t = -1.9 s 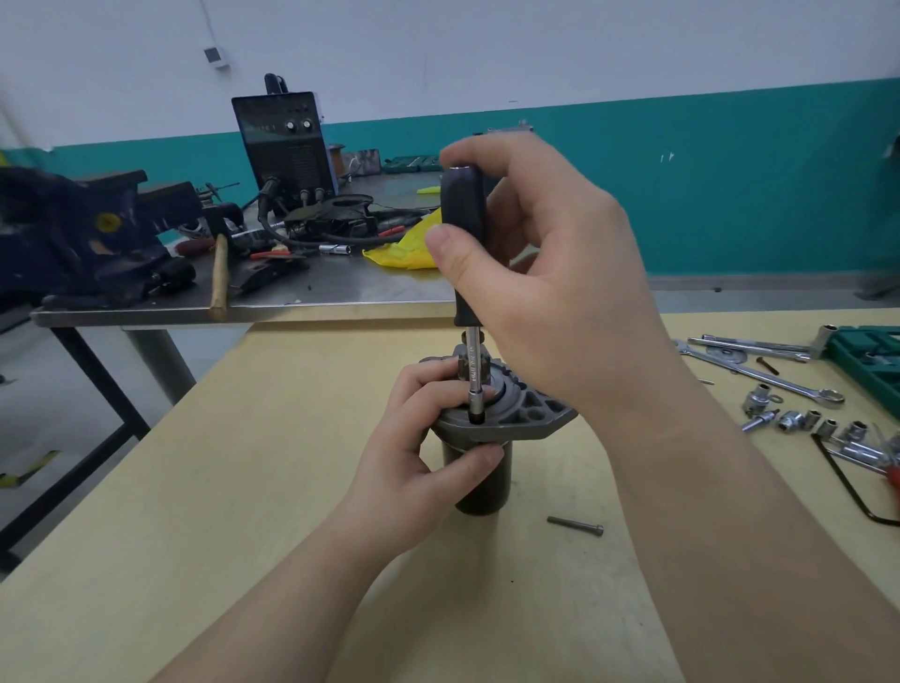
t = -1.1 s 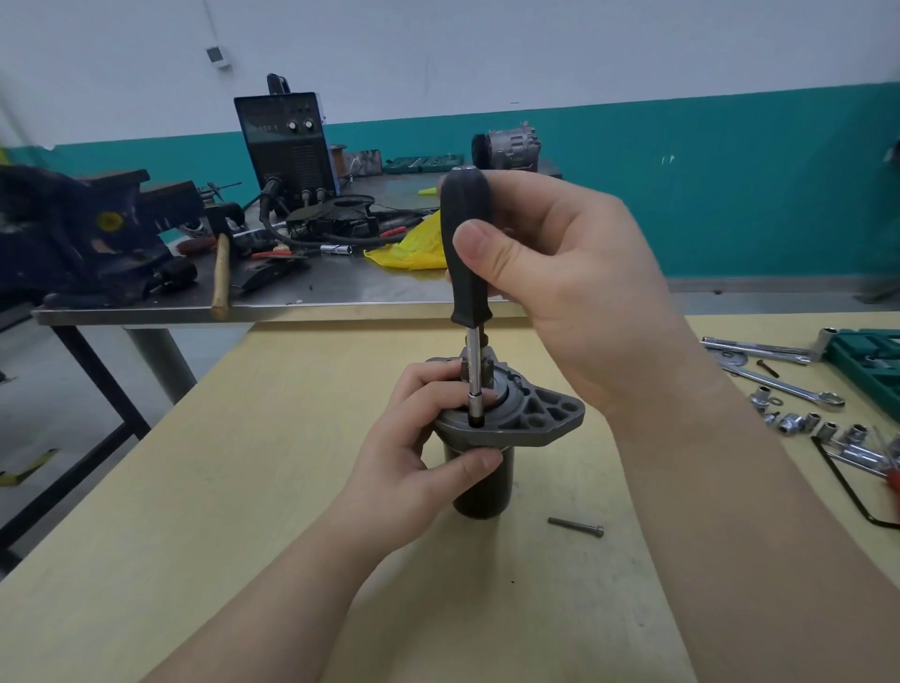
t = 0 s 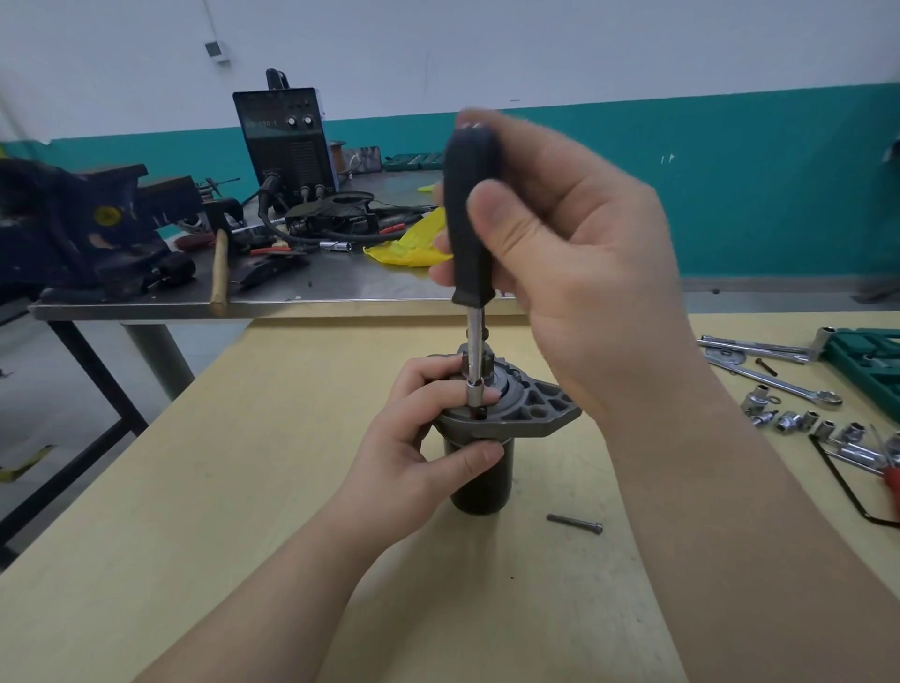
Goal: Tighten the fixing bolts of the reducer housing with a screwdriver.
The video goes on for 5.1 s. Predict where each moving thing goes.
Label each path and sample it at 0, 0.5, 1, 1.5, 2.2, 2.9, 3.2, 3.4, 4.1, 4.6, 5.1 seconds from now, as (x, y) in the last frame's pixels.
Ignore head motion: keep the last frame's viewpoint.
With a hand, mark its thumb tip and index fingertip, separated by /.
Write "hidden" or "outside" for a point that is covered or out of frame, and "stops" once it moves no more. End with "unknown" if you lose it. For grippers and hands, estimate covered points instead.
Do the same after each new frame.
starter motor with grey reducer housing: (489, 427) (488, 442) (481, 444) (473, 438) (447, 429) (457, 426) (454, 427) stops
black-handled screwdriver: (472, 270) (621, 342) (591, 409) (641, 460) stops
long steel bolt: (574, 522) (574, 522) (574, 522) (574, 522) (574, 522) (574, 522) (574, 522) (574, 522) (566, 380) (474, 338) (474, 358)
left hand: (496, 442)/(496, 388) (512, 475)/(489, 418) (491, 472)/(442, 345) (470, 472)/(458, 370) (464, 435)/(421, 371) (486, 474)/(424, 371) (482, 467)/(420, 369) (478, 461)/(418, 362) stops
right hand: (482, 200)/(464, 134) (610, 285)/(598, 250) (601, 427)/(577, 382) (488, 476)/(487, 395) (472, 439)/(482, 411) (487, 455)/(504, 404) (497, 471)/(496, 411) (565, 484)/(576, 473) (574, 388)/(571, 389) (474, 337)/(485, 339) (463, 361)/(457, 323)

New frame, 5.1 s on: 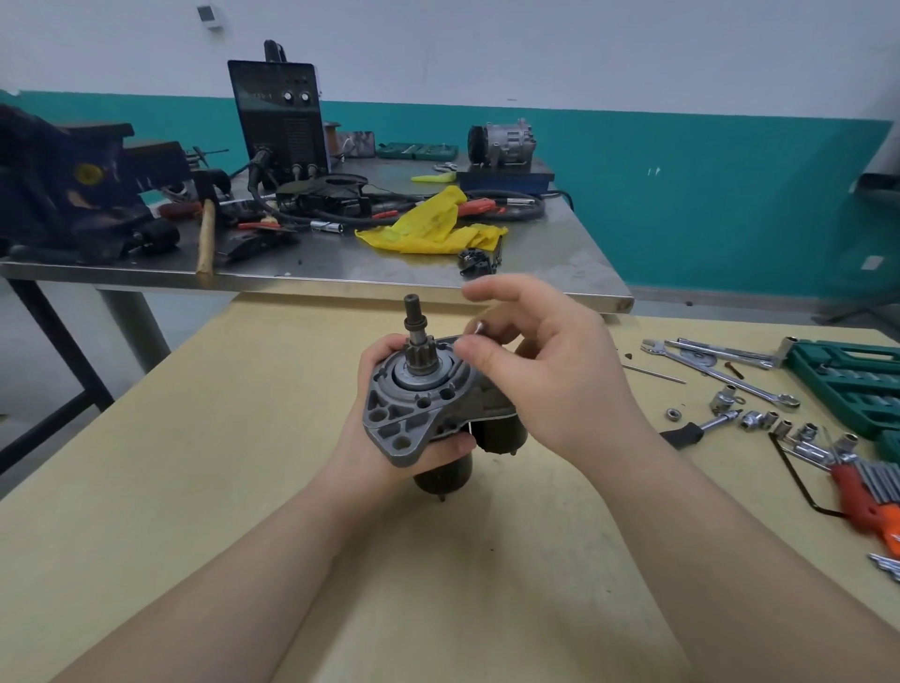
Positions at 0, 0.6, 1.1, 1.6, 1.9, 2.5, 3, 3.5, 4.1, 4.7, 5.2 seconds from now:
black-handled screwdriver: (621, 440) (621, 440) (621, 440) (621, 440) (621, 440) (625, 448) (571, 370) (544, 218) (500, 230) (499, 225) (489, 228)
long steel bolt: (477, 331) (443, 372) (446, 386) (453, 388) (463, 392) (449, 391) (438, 391) (448, 391) (461, 394) stops
right hand: (463, 336)/(461, 299) (456, 370)/(442, 352) (459, 385)/(447, 377) (460, 378)/(450, 381) (489, 321)/(499, 322) (598, 402)/(608, 411) (569, 356)/(563, 344) (533, 221)/(568, 137) (492, 245)/(516, 158) (491, 248)/(513, 152) (482, 253)/(494, 163)

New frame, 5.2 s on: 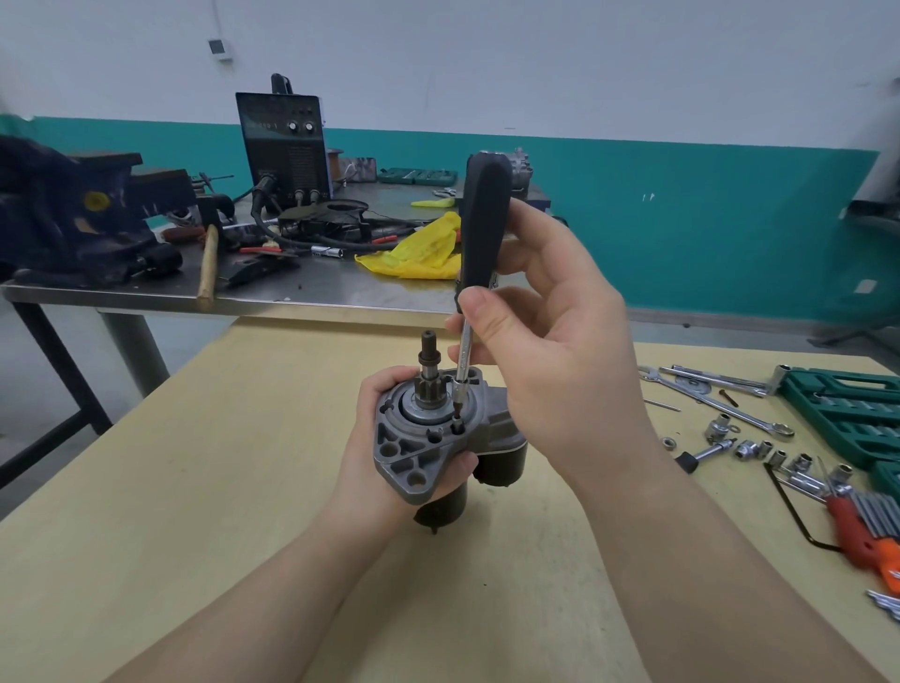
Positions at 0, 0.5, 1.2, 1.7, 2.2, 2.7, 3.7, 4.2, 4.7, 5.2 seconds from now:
black-handled screwdriver: (475, 279) (497, 291) (459, 285) (447, 290) (442, 296) (488, 289) (475, 287) (482, 288) (478, 286) (466, 287)
left hand: (468, 459)/(419, 373) (467, 460)/(416, 377) (466, 460)/(417, 374) (463, 459)/(416, 374) (462, 464)/(415, 378) (464, 464)/(416, 377) (462, 462)/(416, 377) (464, 461)/(420, 371) (462, 463)/(426, 379) (480, 474)/(421, 375)
right hand: (473, 293)/(484, 210) (461, 323)/(465, 249) (449, 351)/(439, 338) (452, 371)/(445, 360) (454, 379)/(450, 374) (463, 373)/(445, 369) (449, 354)/(436, 349) (450, 351)/(438, 352) (447, 365)/(451, 367) (449, 361)/(459, 366)

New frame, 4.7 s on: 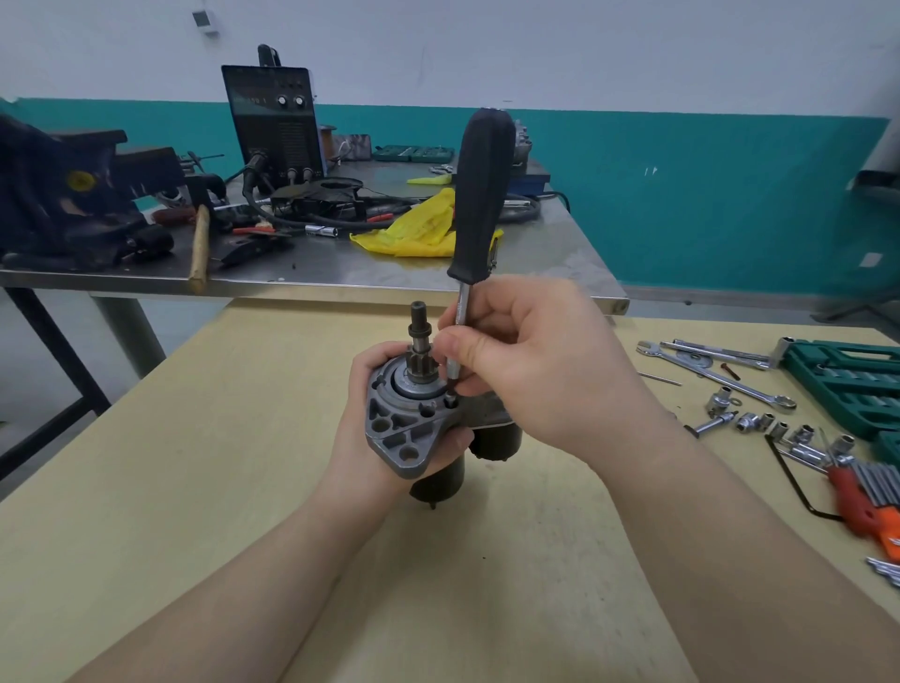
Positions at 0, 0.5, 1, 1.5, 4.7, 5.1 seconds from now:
black-handled screwdriver: (471, 253) (459, 255) (479, 251) (481, 248) (357, 411) (576, 361)
long steel bolt: (450, 401) (464, 400) (470, 399) (458, 397) hidden (468, 398)
left hand: (459, 439)/(421, 354) (477, 448)/(416, 349) (483, 447)/(416, 349) (477, 445)/(408, 350) (462, 453)/(444, 370) (478, 448)/(415, 352)
right hand: (440, 337)/(445, 339) (443, 333)/(453, 338) (463, 336)/(459, 349) (452, 316)/(448, 340) (424, 352)/(422, 358) (575, 233)/(582, 192)

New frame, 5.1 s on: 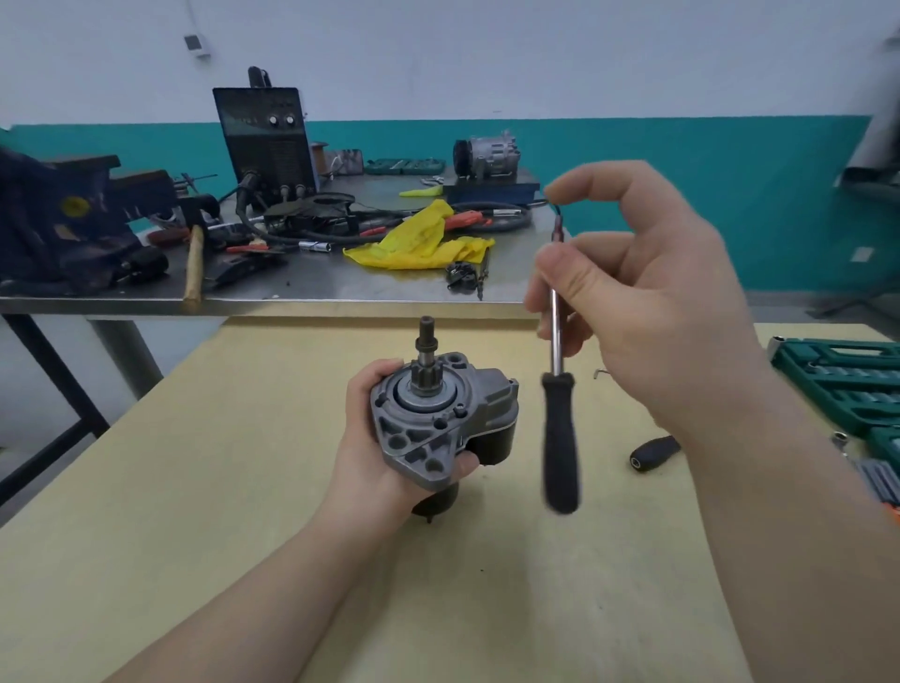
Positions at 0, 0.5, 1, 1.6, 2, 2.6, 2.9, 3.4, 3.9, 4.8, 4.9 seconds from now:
black-handled screwdriver: (558, 373) (525, 408) (518, 395) (579, 273) (527, 259) (496, 279) (496, 279) (493, 279) (484, 282) (468, 279) (466, 279)
left hand: (471, 461)/(405, 368) (473, 464)/(408, 366) (472, 462)/(406, 363) (472, 471)/(409, 368) (467, 469)/(409, 370) (470, 455)/(394, 366) (467, 464)/(403, 366) (466, 465)/(404, 368) (468, 465)/(404, 367) (461, 476)/(403, 375) (455, 474)/(403, 375)
right hand: (552, 249)/(555, 210) (504, 343)/(483, 342) (521, 364)/(487, 358) (552, 287)/(555, 298) (489, 330)/(476, 335) (460, 347)/(453, 355) (462, 344)/(456, 352) (460, 351)/(451, 361) (466, 325)/(445, 346) (465, 343)/(444, 331) (463, 347)/(447, 340)

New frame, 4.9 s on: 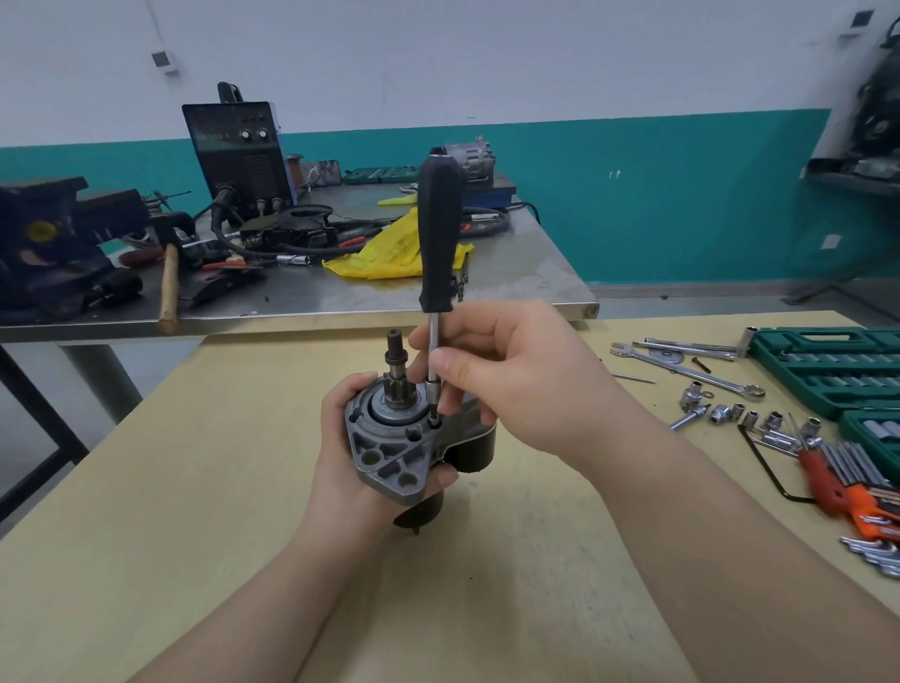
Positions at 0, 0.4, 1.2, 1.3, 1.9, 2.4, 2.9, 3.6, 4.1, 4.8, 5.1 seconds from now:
black-handled screwdriver: (437, 289) (411, 292) (460, 291) (462, 292) (443, 292) (458, 294) (444, 292) (475, 300) (450, 290) (448, 291) (459, 291)
left hand: (440, 482)/(382, 386) (439, 480)/(383, 383) (450, 489)/(384, 387) (450, 484)/(384, 380) (448, 475)/(378, 381) (447, 478)/(378, 380) (448, 479)/(379, 381) (448, 480)/(378, 379) (449, 464)/(373, 374) (448, 482)/(381, 381) (448, 481)/(380, 380)
right hand: (438, 356)/(421, 350) (433, 358)/(409, 344) (431, 347)/(421, 337) (440, 349)/(422, 339) (422, 360)/(430, 359) (421, 362)/(429, 368) (416, 363)/(424, 365) (439, 366)/(419, 357) (433, 366)/(417, 360) (420, 367)/(438, 360) (442, 361)/(432, 353)

